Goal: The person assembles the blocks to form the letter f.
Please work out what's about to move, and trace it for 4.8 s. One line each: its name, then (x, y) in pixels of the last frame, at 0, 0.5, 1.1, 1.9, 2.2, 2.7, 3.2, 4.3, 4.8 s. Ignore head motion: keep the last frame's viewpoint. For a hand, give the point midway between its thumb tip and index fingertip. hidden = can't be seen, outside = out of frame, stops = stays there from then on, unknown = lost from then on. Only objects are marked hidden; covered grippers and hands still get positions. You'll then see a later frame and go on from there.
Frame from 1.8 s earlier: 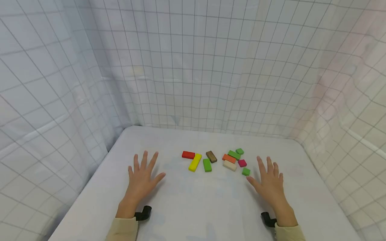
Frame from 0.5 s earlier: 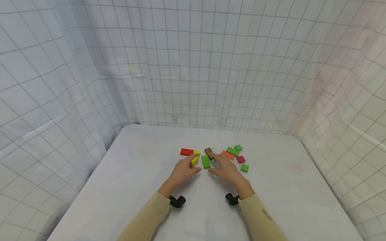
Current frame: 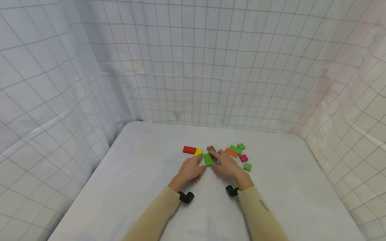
green rectangular block: (208, 160) (208, 161) (207, 164) (199, 178) (197, 183) (198, 188) stops
left hand: (198, 160) (200, 161) (201, 164) (192, 179) (190, 184) (190, 189) stops
right hand: (204, 159) (203, 161) (202, 165) (194, 178) (193, 185) (193, 189) (193, 191) (194, 190) (197, 181)

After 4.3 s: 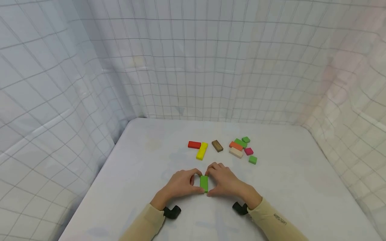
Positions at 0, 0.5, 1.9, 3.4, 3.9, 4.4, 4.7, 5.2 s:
long yellow block: (202, 151) (202, 151) (202, 151) (202, 151) (200, 150) (202, 151) (205, 153) (207, 160)
right hand: (200, 185) (204, 176) (197, 146) (195, 148) (194, 144) (196, 145) (198, 147) (201, 153)

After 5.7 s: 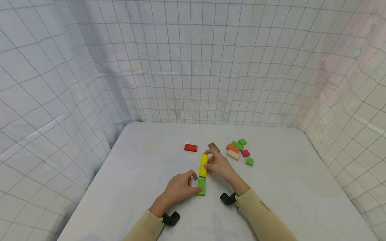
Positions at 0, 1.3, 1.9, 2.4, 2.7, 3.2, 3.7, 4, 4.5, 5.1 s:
right hand: (198, 160) (196, 168) (196, 169) (196, 169) (196, 169) (196, 168) (197, 167) (200, 163) (202, 156) (203, 146)

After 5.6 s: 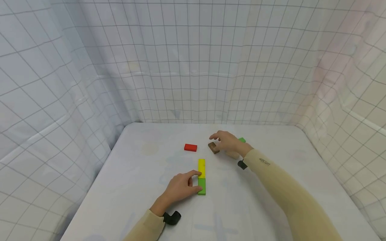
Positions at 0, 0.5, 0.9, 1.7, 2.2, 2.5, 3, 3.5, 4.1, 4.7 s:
brown block: (213, 148) (213, 148) (213, 149) (215, 148) (216, 148) (216, 149) (214, 149) (211, 149) (205, 150) (202, 152)
right hand: (206, 144) (206, 148) (206, 148) (208, 148) (209, 147) (208, 147) (207, 147) (203, 147) (198, 148) (195, 150)

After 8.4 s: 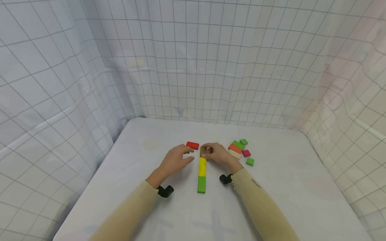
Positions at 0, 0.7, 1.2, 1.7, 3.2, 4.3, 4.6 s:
left hand: (188, 156) (185, 145) (187, 145) (187, 146) (189, 150) stops

